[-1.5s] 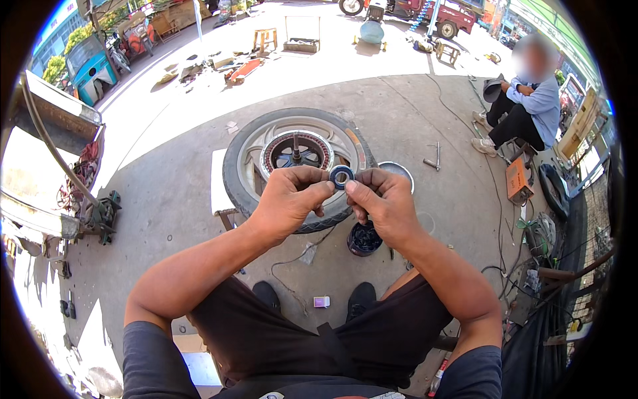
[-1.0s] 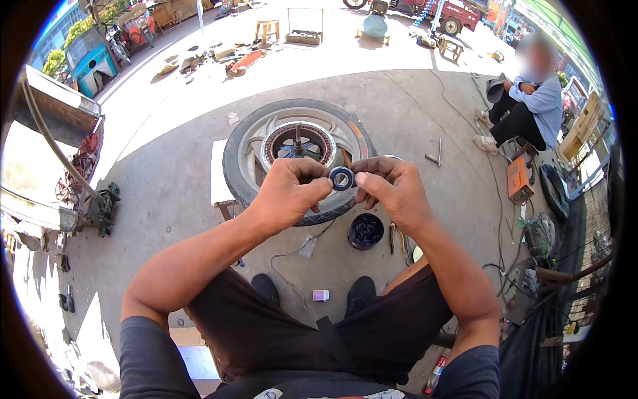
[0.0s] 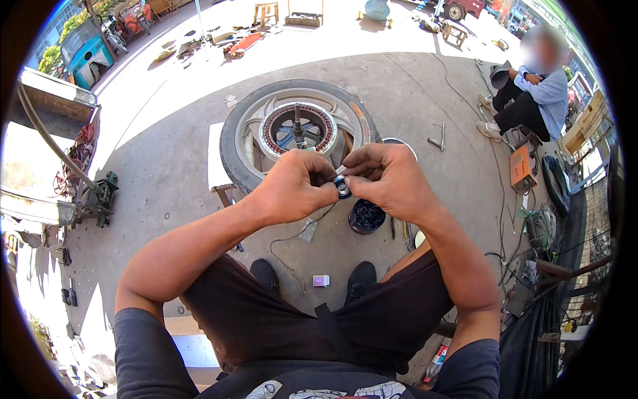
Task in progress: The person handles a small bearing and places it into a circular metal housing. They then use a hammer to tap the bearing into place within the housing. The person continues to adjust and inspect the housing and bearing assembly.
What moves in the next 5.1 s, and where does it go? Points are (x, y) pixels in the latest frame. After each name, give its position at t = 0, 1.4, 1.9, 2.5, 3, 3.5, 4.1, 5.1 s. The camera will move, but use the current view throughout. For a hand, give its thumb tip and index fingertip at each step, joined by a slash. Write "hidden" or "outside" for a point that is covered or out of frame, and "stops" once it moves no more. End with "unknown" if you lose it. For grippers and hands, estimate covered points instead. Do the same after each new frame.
small ball bearing with blue seal: (342, 187) (340, 183) (338, 174) (338, 159) (339, 158) (338, 158) (343, 155) (316, 143)
left hand: (331, 191)/(329, 185) (331, 185)/(327, 182) (329, 177)/(327, 177) (329, 163)/(330, 163) (330, 164)/(331, 164) (331, 166)/(330, 166) (323, 139)/(333, 160) (302, 134)/(306, 153)
right hand: (352, 181)/(348, 168) (356, 184)/(350, 173) (356, 174)/(352, 162) (347, 171)/(346, 160) (346, 170)/(346, 160) (345, 168)/(346, 159) (352, 167)/(345, 156) (411, 123)/(392, 130)

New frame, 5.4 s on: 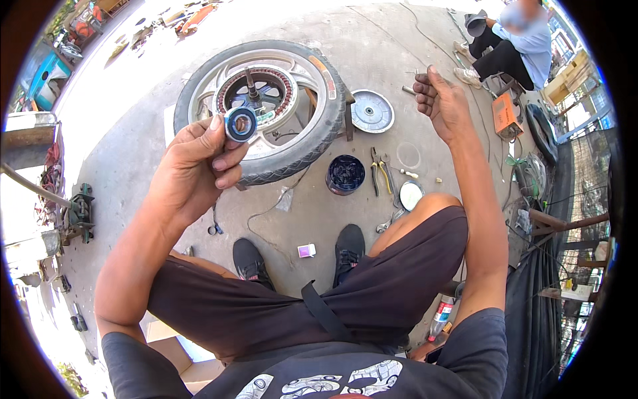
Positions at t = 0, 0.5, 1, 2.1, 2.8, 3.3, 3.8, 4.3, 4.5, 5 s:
small ball bearing with blue seal: (240, 124) (233, 114) (228, 119) (243, 123) (233, 126) (238, 126) (248, 125) (238, 122) (233, 119) (240, 115)
round blue grease tub lid: (411, 196) (411, 196) (411, 196) (397, 176) (346, 166) (343, 166) (345, 166) (347, 166) (350, 170) (443, 179)
blue grease tub: (345, 175) (345, 175) (345, 175) (345, 175) (345, 175) (340, 174) (340, 172) (342, 171) (344, 174) (435, 182)
left hand: (217, 114)/(235, 127) (213, 96)/(228, 116) (212, 94)/(229, 119) (223, 89)/(241, 122) (214, 94)/(228, 125) (218, 94)/(236, 129) (230, 92)/(245, 126) (222, 90)/(234, 121) (219, 88)/(229, 116) (229, 92)/(238, 112)
right hand: (430, 67)/(418, 80) (430, 175)/(423, 181) (416, 209)/(418, 214) (408, 183)/(409, 183) (335, 188)/(338, 175) (338, 190)/(343, 153) (336, 191)/(340, 155) (334, 192)/(340, 153) (334, 194)/(342, 156) (420, 188)/(448, 175)

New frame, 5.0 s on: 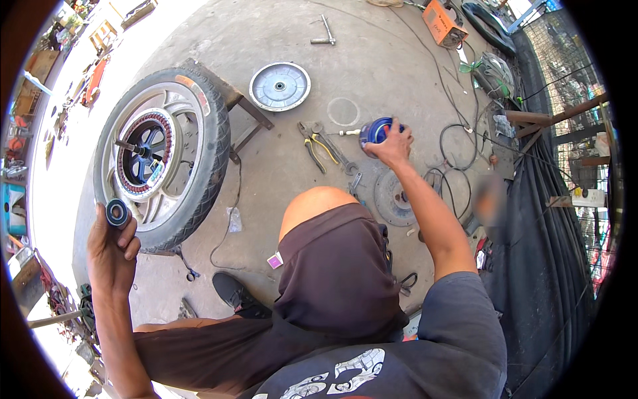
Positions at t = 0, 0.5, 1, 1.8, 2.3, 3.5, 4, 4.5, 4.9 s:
small ball bearing with blue seal: (117, 212) (115, 209) (111, 219) (104, 235) (105, 236) (111, 235) (116, 234) (118, 230) (131, 230)
round blue grease tub lid: (385, 134) (419, 138) (418, 138) (422, 142) stops
blue grease tub: (378, 139) (413, 144) (411, 143) (419, 151) stops
round ribbed metal hub cover: (399, 198) (399, 198) (399, 198) (404, 189) (414, 183) (404, 190) (390, 179) (389, 188) (388, 186)
left hand: (96, 202)/(114, 211) (99, 210)/(115, 211) (95, 220)/(112, 216) (89, 241)/(105, 233) (89, 243)/(107, 235) (93, 237)/(111, 235) (98, 235)/(114, 233) (103, 232)/(117, 230) (112, 230)/(129, 231)
right hand: (369, 145)/(397, 117) (407, 139)/(436, 130) (415, 162)/(420, 155) (413, 184)/(413, 187) (435, 166)/(420, 160) (417, 186)/(406, 179) (398, 176)/(390, 171) (420, 203)/(404, 214) (402, 207)/(402, 207)

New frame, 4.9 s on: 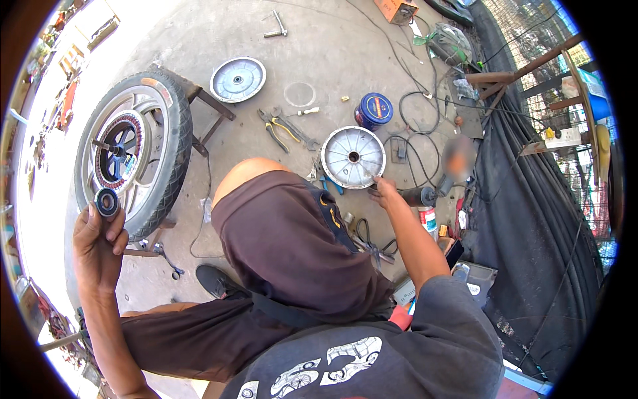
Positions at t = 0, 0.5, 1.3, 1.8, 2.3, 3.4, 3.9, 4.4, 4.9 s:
small ball bearing with blue seal: (107, 202) (102, 211) (108, 208) (98, 207) (123, 213) (207, 115) (353, 139) (348, 155) (347, 155)
left hand: (90, 202)/(105, 205) (85, 210)/(102, 214) (93, 207)/(107, 210) (96, 201)/(110, 204) (140, 221)/(134, 209) (137, 225)/(126, 202) (131, 224)/(124, 208) (142, 217)/(133, 203) (141, 217)/(134, 203)
right hand: (372, 177)/(372, 178) (355, 179)/(354, 175) (372, 178)/(370, 189) (321, 123)/(322, 132) (162, 201)/(126, 157) (227, 121)/(217, 85) (350, 141)/(357, 125) (347, 158)/(350, 146) (345, 160)/(347, 148)

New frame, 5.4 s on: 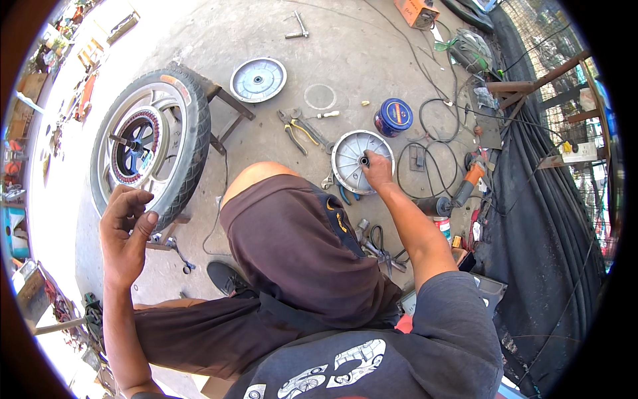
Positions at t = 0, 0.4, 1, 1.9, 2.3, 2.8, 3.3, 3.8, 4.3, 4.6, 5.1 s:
ball-peen hammer: (368, 241) (368, 241) (368, 241) (368, 241) (372, 246) (367, 242) (372, 232) (387, 189) (383, 224) (382, 238) (377, 239)
small white crumpled scrap: hidden hidden hidden hidden hidden hidden (365, 236) (377, 190) (382, 224) (383, 233) (378, 239)
left hand: (156, 214)/(150, 201) (156, 213)/(152, 201) (152, 215)/(148, 203) (145, 216)/(144, 206) (144, 218)/(143, 207) (152, 220)/(150, 212) (156, 223)/(152, 215) (154, 228)/(150, 220) (153, 228)/(151, 219) (152, 228)/(151, 220) (158, 222)/(155, 215)
right hand: (363, 165)/(366, 155) (363, 166)/(366, 158) (372, 201)/(376, 198) (382, 248)/(387, 238) (408, 261)/(408, 254) (374, 253)/(376, 243) (368, 240)/(376, 241) (375, 191)/(380, 197) (374, 231)/(384, 233) (372, 244)/(379, 244) (383, 233)/(383, 238)

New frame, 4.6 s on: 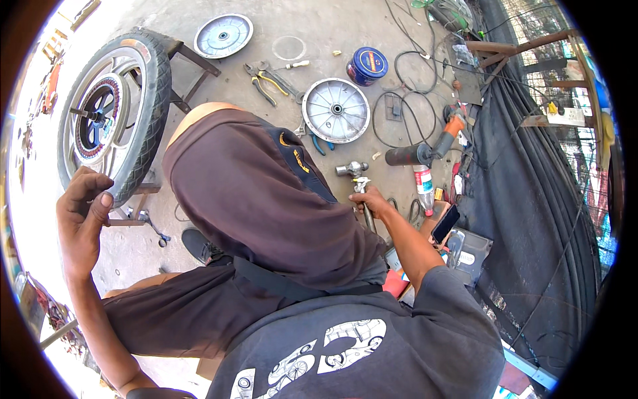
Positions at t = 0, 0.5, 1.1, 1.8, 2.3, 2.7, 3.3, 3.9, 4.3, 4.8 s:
ball-peen hammer: (360, 190) (355, 192) (355, 192) (356, 187) (360, 175) (359, 131) (352, 128) (352, 125) (352, 120) (351, 128)
small white crumpled scrap: (361, 183) (357, 190) (411, 189) (447, 163) stops
right hand: (350, 197)/(357, 196) (361, 185)/(361, 190) (418, 185)/(414, 192) (353, 203)/(357, 202) (351, 186)/(358, 191) (350, 144)/(359, 148) (346, 139)/(355, 138) (347, 136)/(356, 136) (347, 132)/(356, 134) (346, 138)/(355, 140)

